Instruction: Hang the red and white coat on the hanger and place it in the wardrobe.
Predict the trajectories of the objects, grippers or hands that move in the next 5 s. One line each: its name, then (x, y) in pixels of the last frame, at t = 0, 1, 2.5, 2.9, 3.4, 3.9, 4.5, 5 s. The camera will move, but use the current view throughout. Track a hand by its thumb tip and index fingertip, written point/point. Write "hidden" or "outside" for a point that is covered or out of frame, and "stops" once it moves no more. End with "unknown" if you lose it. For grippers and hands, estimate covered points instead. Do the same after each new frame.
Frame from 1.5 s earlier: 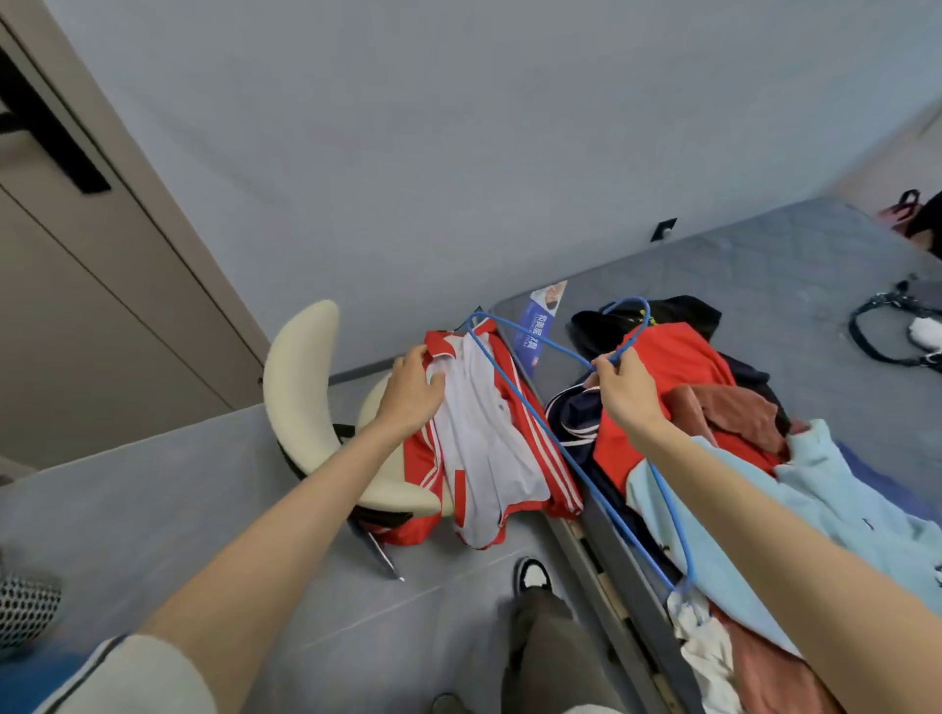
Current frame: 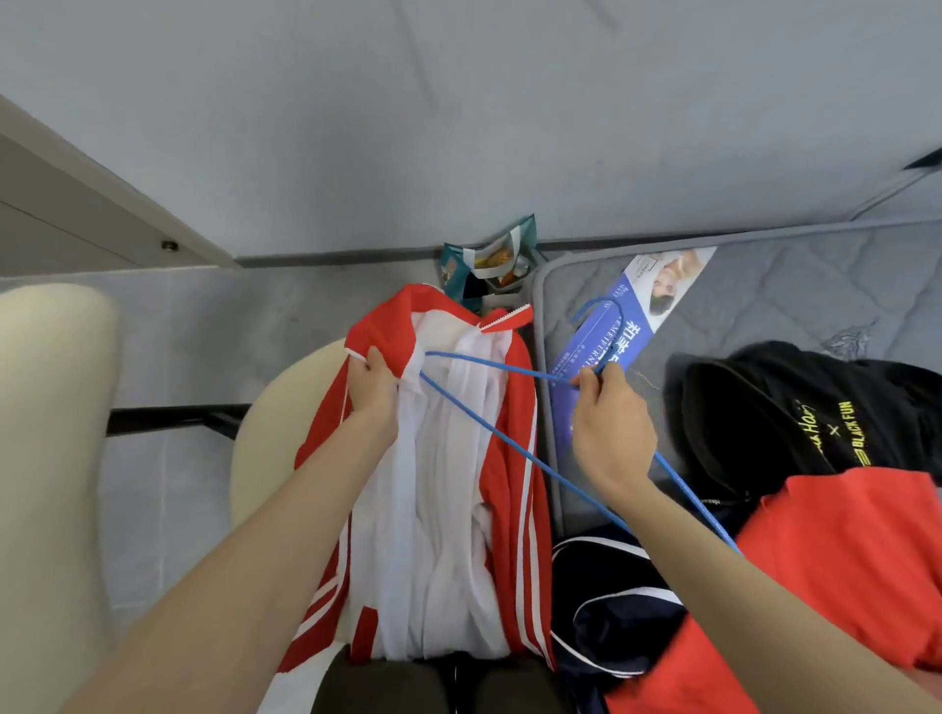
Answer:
red and white zip jacket: (439, 478) (397, 487) (393, 498) (407, 503) (393, 506) (379, 513) (375, 530) (380, 513)
blue clothes hanger: (574, 405) (414, 374) (391, 396) (396, 382) (373, 363) stops
left hand: (373, 350)/(381, 349) (378, 418)/(355, 373) (381, 451)/(378, 447) (395, 437)/(388, 438) (369, 512)/(323, 484) (341, 572)/(355, 573) (334, 497)/(296, 464) (385, 623)/(399, 644)
right hand: (591, 369)/(589, 395) (479, 366)/(477, 341) (501, 378)/(516, 387) (568, 392)/(552, 383) (448, 497)/(450, 477) (456, 546)/(456, 536) (454, 494)/(461, 460) (437, 572)/(448, 557)

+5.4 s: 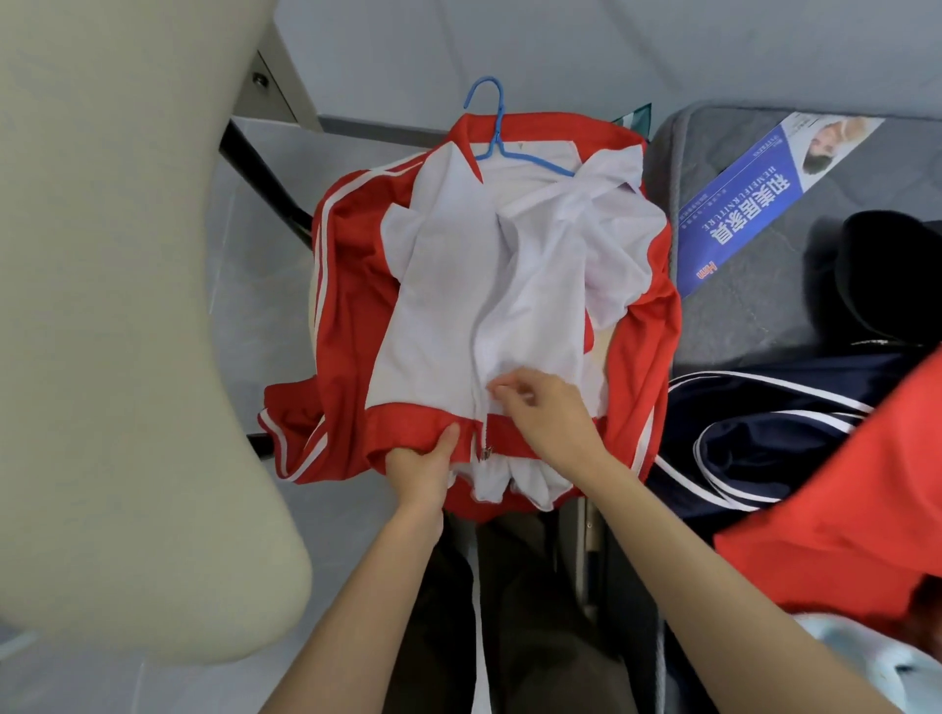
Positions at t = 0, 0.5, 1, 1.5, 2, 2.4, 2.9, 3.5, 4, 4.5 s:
red and white zip jacket: (486, 302) (486, 303) (486, 310) (490, 314) (493, 316) stops
left hand: (452, 423)/(432, 431) (417, 430)/(419, 464) (416, 428)/(418, 453) (434, 447)/(429, 455) (458, 460)/(469, 464) (472, 461)/(470, 464) (478, 477)/(479, 477) (462, 488)/(482, 505) (449, 482)/(464, 497) (460, 497)/(467, 510)
right hand: (501, 386)/(488, 389) (469, 431)/(453, 453) (461, 430)/(454, 442) (467, 457)/(465, 451) (486, 454)/(495, 470) (488, 456)/(490, 473) (484, 450)/(495, 461) (479, 460)/(487, 470) (463, 465)/(498, 485) (462, 468)/(482, 485)

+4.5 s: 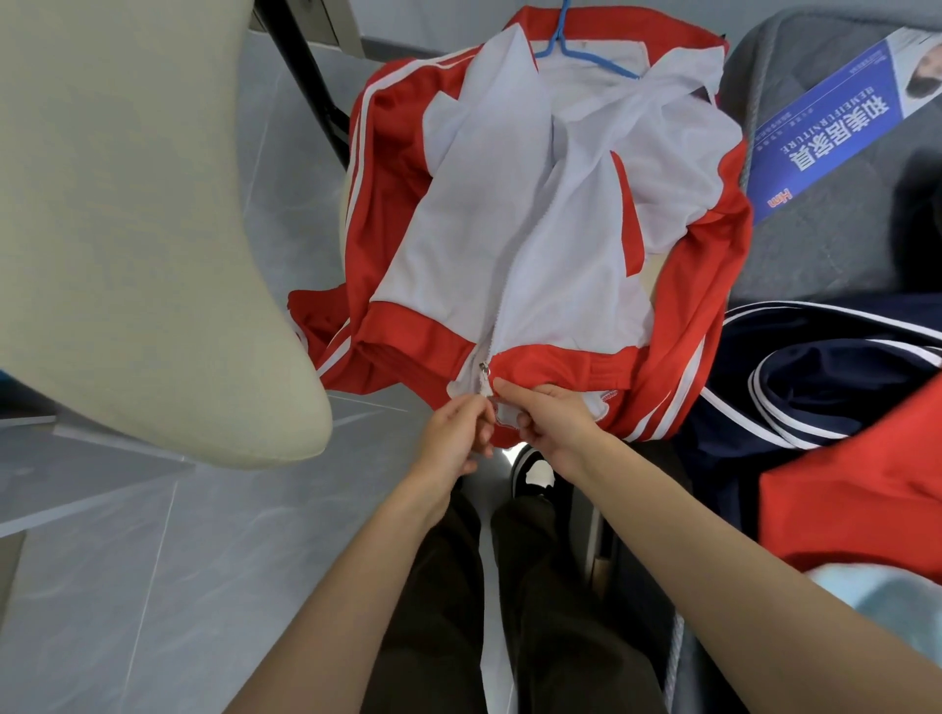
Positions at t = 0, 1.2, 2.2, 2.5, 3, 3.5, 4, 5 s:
red and white zip jacket: (539, 221) (538, 223) (539, 240) stops
left hand: (486, 410)/(493, 421) (488, 370)/(482, 388) (486, 395)/(495, 430) (472, 404)/(493, 413) (464, 353)/(455, 377) (482, 371)/(471, 380) (484, 369)/(465, 395) (486, 376)/(478, 401)
right hand: (489, 383)/(510, 402) (498, 342)/(498, 344) (509, 336)/(509, 342) (510, 349)/(506, 333) (477, 394)/(480, 405) (472, 411)/(471, 423) (485, 414)/(471, 417) (486, 415)/(481, 420)

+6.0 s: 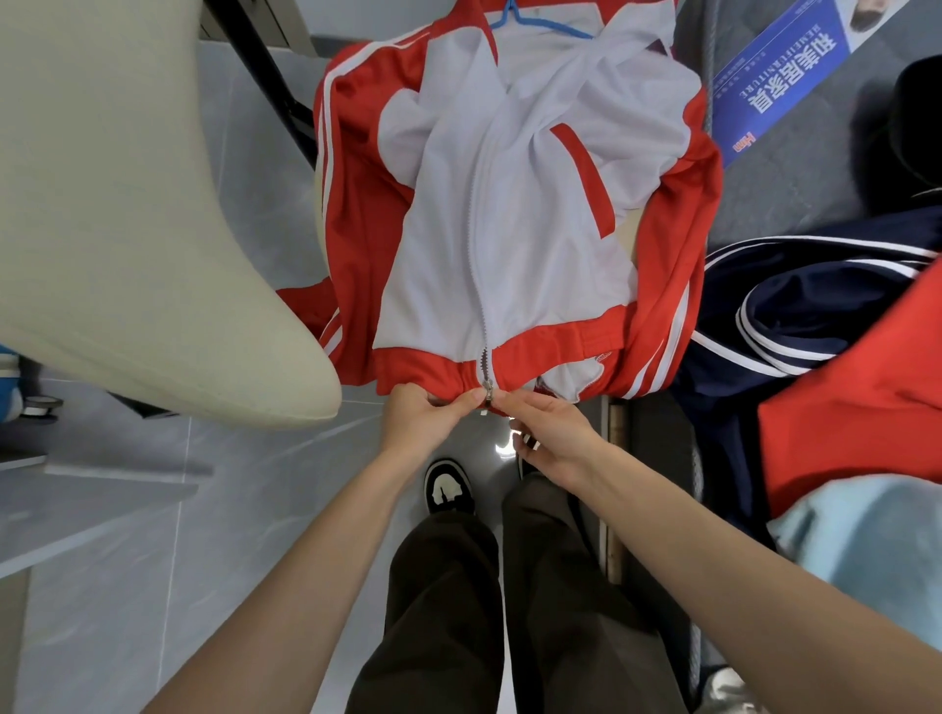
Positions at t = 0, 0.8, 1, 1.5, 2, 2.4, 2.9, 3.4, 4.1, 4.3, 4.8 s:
red and white zip jacket: (511, 203) (502, 202) (501, 197) (495, 202) (498, 197) (496, 198) (490, 234) (485, 200) (505, 166) (496, 188) (496, 193)
left hand: (483, 390)/(469, 401) (486, 388)/(459, 427) (486, 380)/(467, 412) (494, 383)/(479, 411) (499, 378)/(487, 412) (492, 403)/(475, 432) (495, 479)/(488, 503) (539, 257)/(496, 257) (526, 139)/(506, 160) (502, 171)/(488, 190) (520, 128)/(494, 128)
right hand: (490, 394)/(488, 399) (504, 361)/(503, 363) (511, 355)/(507, 360) (513, 336)/(509, 337) (524, 347)/(525, 354) (521, 340)/(520, 343) (551, 181)/(545, 177) (531, 209)/(525, 218) outside/(525, 6) (530, 4)/(528, 20) (509, 46)/(523, 58)

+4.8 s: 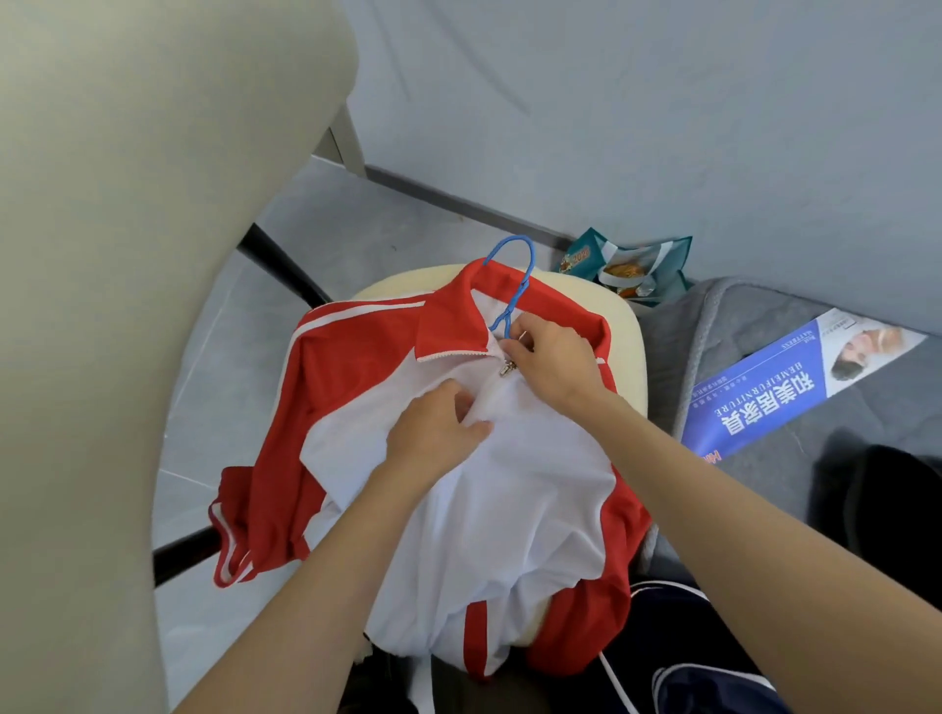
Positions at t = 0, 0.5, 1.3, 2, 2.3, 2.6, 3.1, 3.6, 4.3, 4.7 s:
red and white zip jacket: (453, 471) (459, 491) outside outside hidden hidden hidden hidden hidden hidden
blue clothes hanger: (508, 312) (571, 497) hidden hidden hidden hidden hidden hidden hidden hidden
left hand: (492, 417)/(471, 399) (447, 479)/(439, 463) unknown
right hand: (502, 335)/(513, 349) (574, 549)/(591, 589) unknown

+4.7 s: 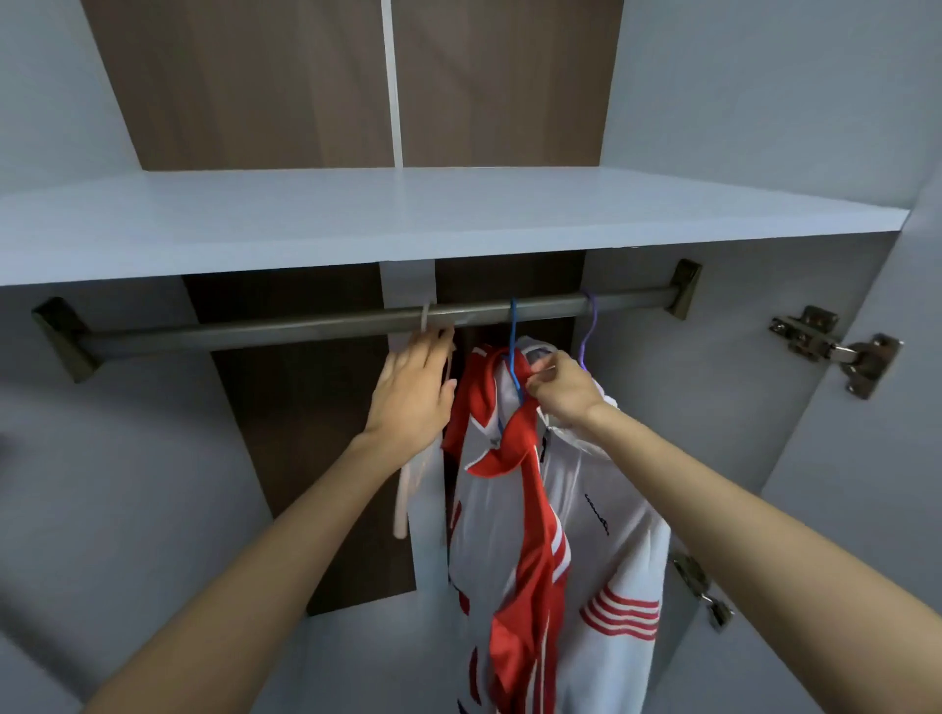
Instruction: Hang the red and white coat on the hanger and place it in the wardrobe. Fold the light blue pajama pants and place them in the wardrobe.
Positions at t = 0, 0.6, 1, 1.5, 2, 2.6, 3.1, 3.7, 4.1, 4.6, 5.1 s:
red and white zip jacket: (508, 530) (508, 583) stops
blue clothes hanger: (514, 368) (559, 412) (559, 412) hidden hidden hidden hidden hidden hidden hidden hidden
pale pink clothes hanger: (417, 442) (449, 460) (449, 460) hidden hidden hidden hidden hidden hidden hidden hidden
left hand: (452, 373)/(447, 317) (697, 599)/(668, 510) outside unknown
right hand: (534, 383)/(532, 371) (823, 665)/(800, 644) outside unknown

